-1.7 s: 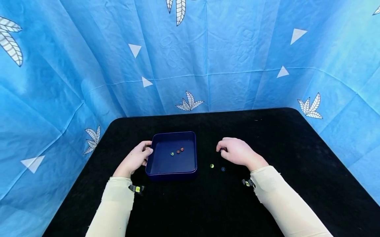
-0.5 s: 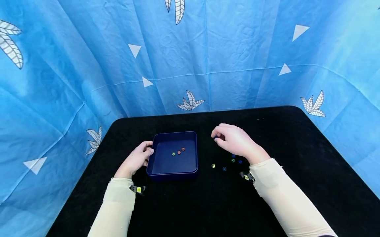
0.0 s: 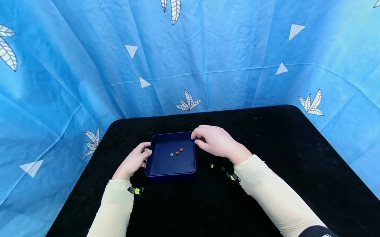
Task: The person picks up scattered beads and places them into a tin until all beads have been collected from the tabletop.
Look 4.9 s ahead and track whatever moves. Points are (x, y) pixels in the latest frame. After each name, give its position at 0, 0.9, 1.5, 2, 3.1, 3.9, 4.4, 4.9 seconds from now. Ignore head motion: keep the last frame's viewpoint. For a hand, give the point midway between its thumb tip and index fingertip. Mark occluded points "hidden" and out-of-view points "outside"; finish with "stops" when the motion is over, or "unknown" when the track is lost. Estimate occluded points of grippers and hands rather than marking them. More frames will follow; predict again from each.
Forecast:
dark blue glass bead: (196, 139) (174, 141) hidden hidden (179, 154) stops
right hand: (192, 141) (170, 141) (168, 136) (177, 137) (205, 149) (207, 165) stops

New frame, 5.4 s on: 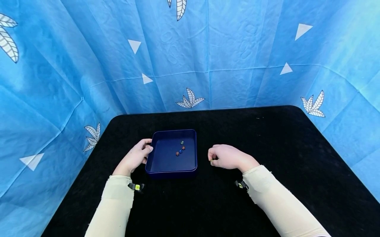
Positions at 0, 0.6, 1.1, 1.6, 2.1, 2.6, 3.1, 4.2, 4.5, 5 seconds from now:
yellow-green glass bead: (211, 161) (209, 155) (210, 147) (208, 142) (198, 139) (192, 135) (183, 134) (170, 148) stops
right hand: (210, 164) (207, 156) (207, 148) (204, 143) (195, 141) (186, 138) (177, 136) (187, 135) (199, 136) (218, 142)

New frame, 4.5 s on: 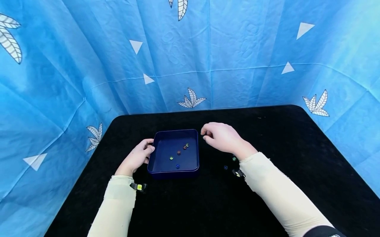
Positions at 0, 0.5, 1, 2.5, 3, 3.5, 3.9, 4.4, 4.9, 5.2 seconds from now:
light blue glass bead: hidden (234, 155) (234, 155) (232, 153) (233, 148) (226, 145) hidden hidden hidden hidden
right hand: (201, 136) (220, 142) (225, 147) (230, 155) (231, 150) (224, 147) (218, 145) (213, 142) (208, 136) (201, 136)

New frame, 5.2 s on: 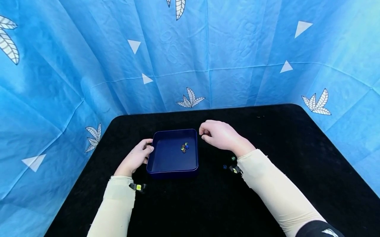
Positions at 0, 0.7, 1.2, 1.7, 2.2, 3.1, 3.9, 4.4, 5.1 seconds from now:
light blue glass bead: hidden hidden (185, 144) (171, 150) stops
right hand: (200, 136) (187, 139) (185, 140) (187, 139) (195, 139) (222, 147) (227, 158) stops

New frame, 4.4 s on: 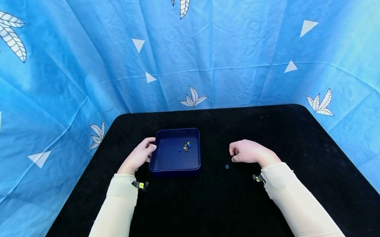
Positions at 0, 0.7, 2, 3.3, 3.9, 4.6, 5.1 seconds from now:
green glass bead: hidden (232, 156) (228, 144) (199, 136) hidden hidden (181, 158)
right hand: (232, 159) (232, 157) (228, 146) (197, 137) (183, 131) (178, 134) (192, 134)

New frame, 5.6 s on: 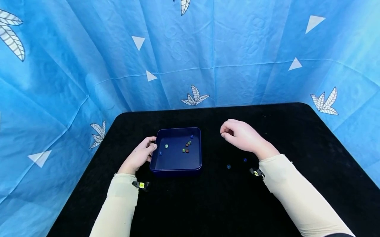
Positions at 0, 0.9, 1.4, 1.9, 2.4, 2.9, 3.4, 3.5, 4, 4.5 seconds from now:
dark blue glass bead: (245, 160) (245, 160) hidden hidden hidden hidden (243, 158) (242, 156) (240, 153) (244, 146)
right hand: (220, 135) (238, 153) (239, 158) (239, 159) (241, 161) (242, 161) (242, 159) (241, 158) (239, 155) (244, 149)

